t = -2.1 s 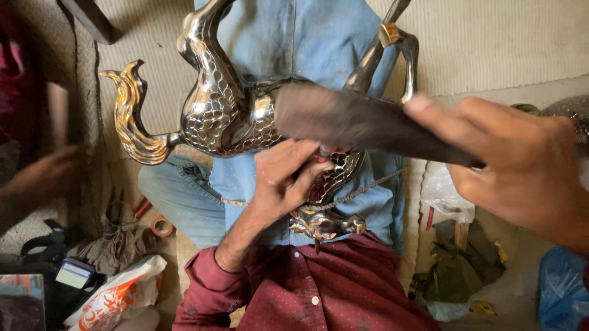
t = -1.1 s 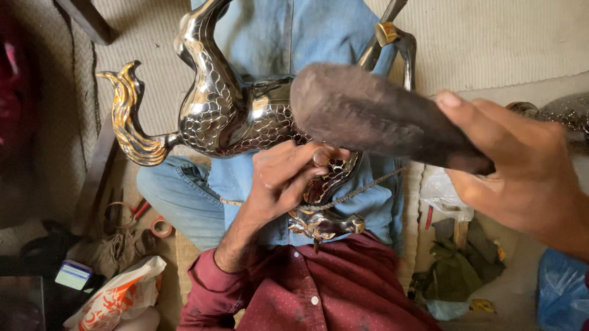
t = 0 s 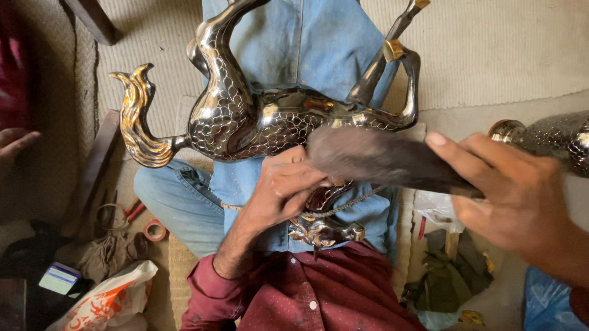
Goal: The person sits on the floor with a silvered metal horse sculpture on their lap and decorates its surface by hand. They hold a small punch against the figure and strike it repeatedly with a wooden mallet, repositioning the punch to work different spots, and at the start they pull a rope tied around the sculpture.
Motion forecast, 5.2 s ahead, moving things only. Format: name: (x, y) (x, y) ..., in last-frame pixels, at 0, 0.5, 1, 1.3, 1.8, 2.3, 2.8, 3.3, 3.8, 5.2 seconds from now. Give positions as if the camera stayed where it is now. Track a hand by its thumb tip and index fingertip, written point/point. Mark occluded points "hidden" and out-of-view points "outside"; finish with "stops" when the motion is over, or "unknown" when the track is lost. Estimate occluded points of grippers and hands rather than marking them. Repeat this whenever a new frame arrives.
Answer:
dark wooden mallet: (391, 161) (504, 203) (452, 202) (456, 201) (472, 199) (502, 230) (511, 239) (476, 157) (477, 142) (529, 177)
metal punch with red band: (327, 180) (207, 166) (298, 157) (352, 142) (396, 160) (399, 164) (401, 165) (403, 162) (404, 161) (399, 153)
left hand: (321, 182)/(333, 175) (230, 171)/(201, 154) (311, 167)/(298, 151) (358, 156)/(359, 126) (374, 169)/(416, 140) (373, 169)/(418, 147) (371, 169)/(422, 147) (375, 169)/(424, 144) (376, 166)/(425, 142) (371, 163)/(417, 134)
right hand: (459, 187)/(432, 133) (420, 188)/(448, 186) (387, 202)/(414, 189) (388, 208)/(412, 198) (405, 218)/(423, 210) (448, 219)/(493, 204) (472, 223)/(532, 229) (445, 195)/(490, 164) (437, 190)/(460, 167) (460, 190)/(516, 168)

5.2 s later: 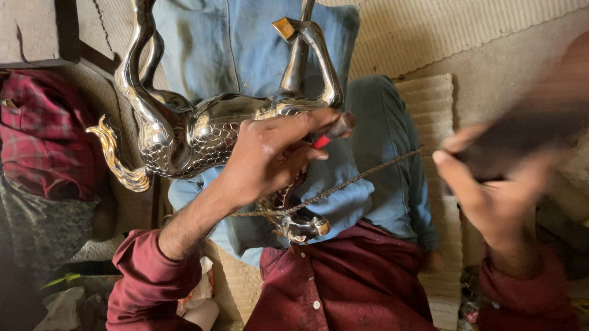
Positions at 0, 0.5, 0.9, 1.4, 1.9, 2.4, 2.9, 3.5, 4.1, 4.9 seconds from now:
dark wooden mallet: (529, 124) (453, 99) (534, 164) (424, 96) (474, 83) (431, 88) (525, 156) (388, 109) (498, 94) (417, 103)
left hand: (308, 151)/(334, 110) (315, 148)/(331, 111) (320, 148)/(334, 112) (311, 146)/(338, 111) (315, 144)/(341, 108) (310, 144)/(328, 107) (321, 150)/(337, 113) (316, 145)/(341, 115) (307, 144)/(339, 115) (307, 144)/(339, 115)
right hand: (444, 158)/(499, 117) (444, 151)/(493, 106) (454, 168)/(498, 136) (417, 142)/(437, 102) (424, 144)/(455, 99) (421, 148)/(459, 94) (449, 155)/(536, 114) (425, 147)/(453, 110) (433, 143)/(443, 118) (436, 146)/(448, 116)

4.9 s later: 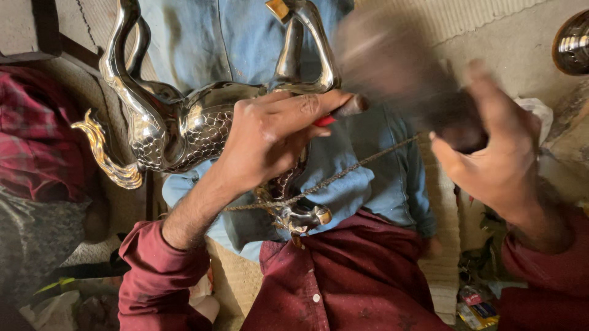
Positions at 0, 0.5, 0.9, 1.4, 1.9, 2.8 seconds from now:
dark wooden mallet: (419, 83) (472, 71) (405, 82) (417, 76) (463, 77) (432, 89)
left hand: (307, 128)/(341, 95) (302, 128)/(339, 89) (301, 129)/(336, 95) (309, 126)/(334, 92) (309, 130)/(335, 97) (312, 134)/(328, 100)
right hand: (438, 126)/(451, 93) (435, 131)/(490, 58) (437, 133)/(447, 99) (442, 126)/(470, 66) (435, 126)/(475, 66) (443, 138)/(466, 106)

